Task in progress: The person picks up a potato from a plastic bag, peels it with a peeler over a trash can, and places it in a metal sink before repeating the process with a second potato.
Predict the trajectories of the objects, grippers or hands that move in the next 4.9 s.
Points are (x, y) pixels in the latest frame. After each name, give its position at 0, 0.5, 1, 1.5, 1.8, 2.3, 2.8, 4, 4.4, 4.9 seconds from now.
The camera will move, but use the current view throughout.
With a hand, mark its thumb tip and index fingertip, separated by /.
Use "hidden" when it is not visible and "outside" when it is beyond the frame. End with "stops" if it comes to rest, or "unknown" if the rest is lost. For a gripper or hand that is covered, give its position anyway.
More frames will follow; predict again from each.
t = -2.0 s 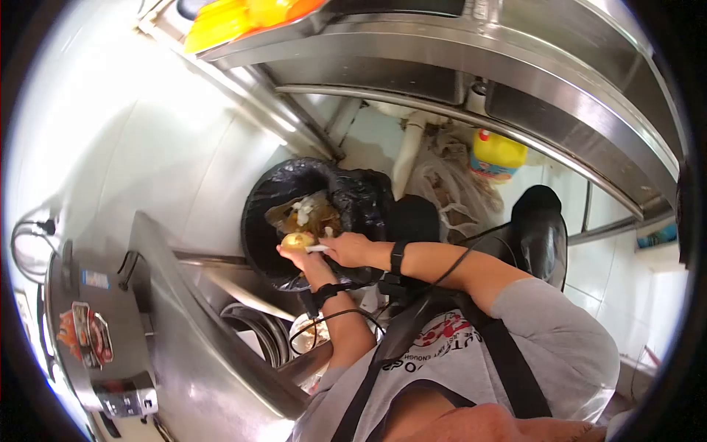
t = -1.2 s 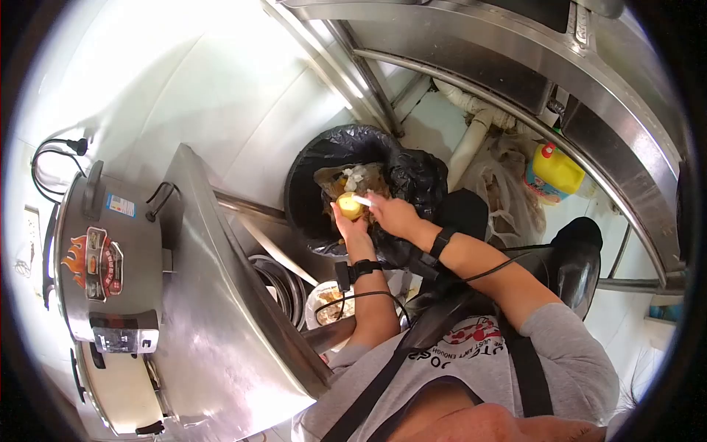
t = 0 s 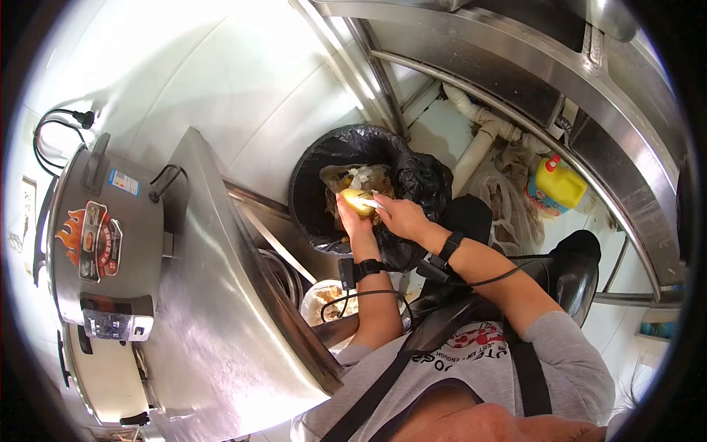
peeled yellow potato: (358, 201) (357, 204) (343, 205) (446, 129) (628, 94) (655, 131) hidden hidden hidden hidden
white vegetable peeler: (372, 203) (375, 206) (382, 218) (508, 182) (546, 223) (571, 219) hidden (601, 241) (598, 242) (603, 242)
left hand: (333, 196)/(349, 188) (338, 196)/(345, 197) (320, 210)/(335, 194) (416, 135)/(440, 104) (632, 107)/(611, 44) (652, 145)/(656, 131) unknown
right hand: (380, 209)/(378, 195) (387, 215)/(383, 199) (393, 223)/(388, 205) (516, 205)/(517, 181) (545, 234)/(548, 216) (574, 231)/(576, 219) unknown

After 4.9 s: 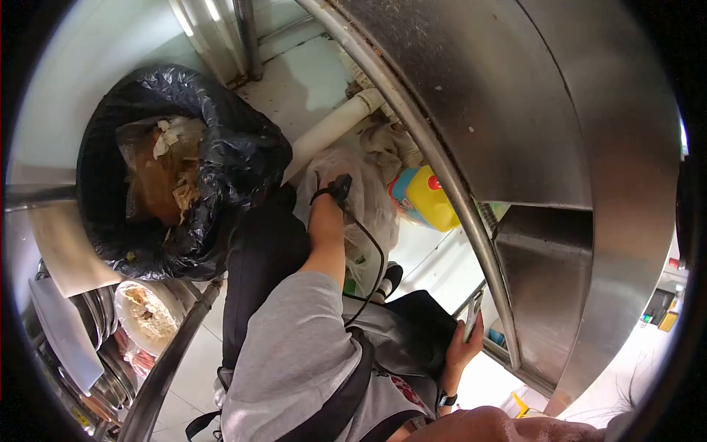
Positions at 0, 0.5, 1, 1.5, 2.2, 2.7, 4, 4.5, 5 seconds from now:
white vegetable peeler: (473, 315) (471, 308) (437, 290) (437, 309) (161, 219) (142, 254) (156, 199) (143, 228) (148, 228)
oblong potato: hidden hidden (370, 249) (316, 317) (148, 208) (135, 188) (151, 204) (143, 197) (145, 196)
left hand: (342, 195)/(341, 193) (340, 206)/(343, 202) (377, 239)/(379, 240) (263, 304)/(368, 300) (113, 199)/(143, 178) (109, 189)/(132, 167) (122, 189)/(151, 178) (112, 192)/(146, 173) (119, 189)/(145, 173)
right hand: (463, 323)/(479, 312) (461, 318)/(478, 305) (434, 303)/(452, 284) (430, 325)/(446, 303) (177, 240)/(181, 210) (153, 259)/(150, 244) (165, 216)/(166, 198) (157, 240)/(154, 220) (165, 249)/(156, 221)

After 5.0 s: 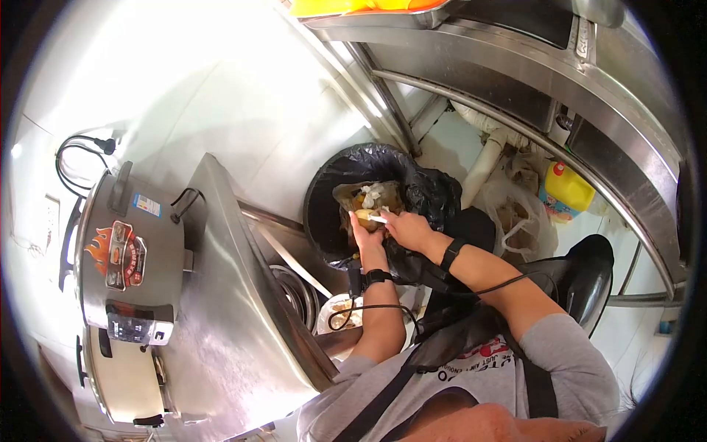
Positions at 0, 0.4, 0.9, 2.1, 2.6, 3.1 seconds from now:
white vegetable peeler: (378, 219) (380, 232) (387, 201) (382, 213) (384, 235) (384, 233)
left hand: (348, 211)/(364, 207) (347, 217)/(363, 210) (359, 202)/(377, 198) (349, 210)/(366, 205) (350, 208)/(366, 202) (355, 209)/(370, 205)
right hand: (389, 230)/(383, 216) (395, 236)/(389, 229) (392, 206)/(391, 198) (391, 218)/(388, 210) (394, 232)/(393, 232) (394, 234)/(388, 223)

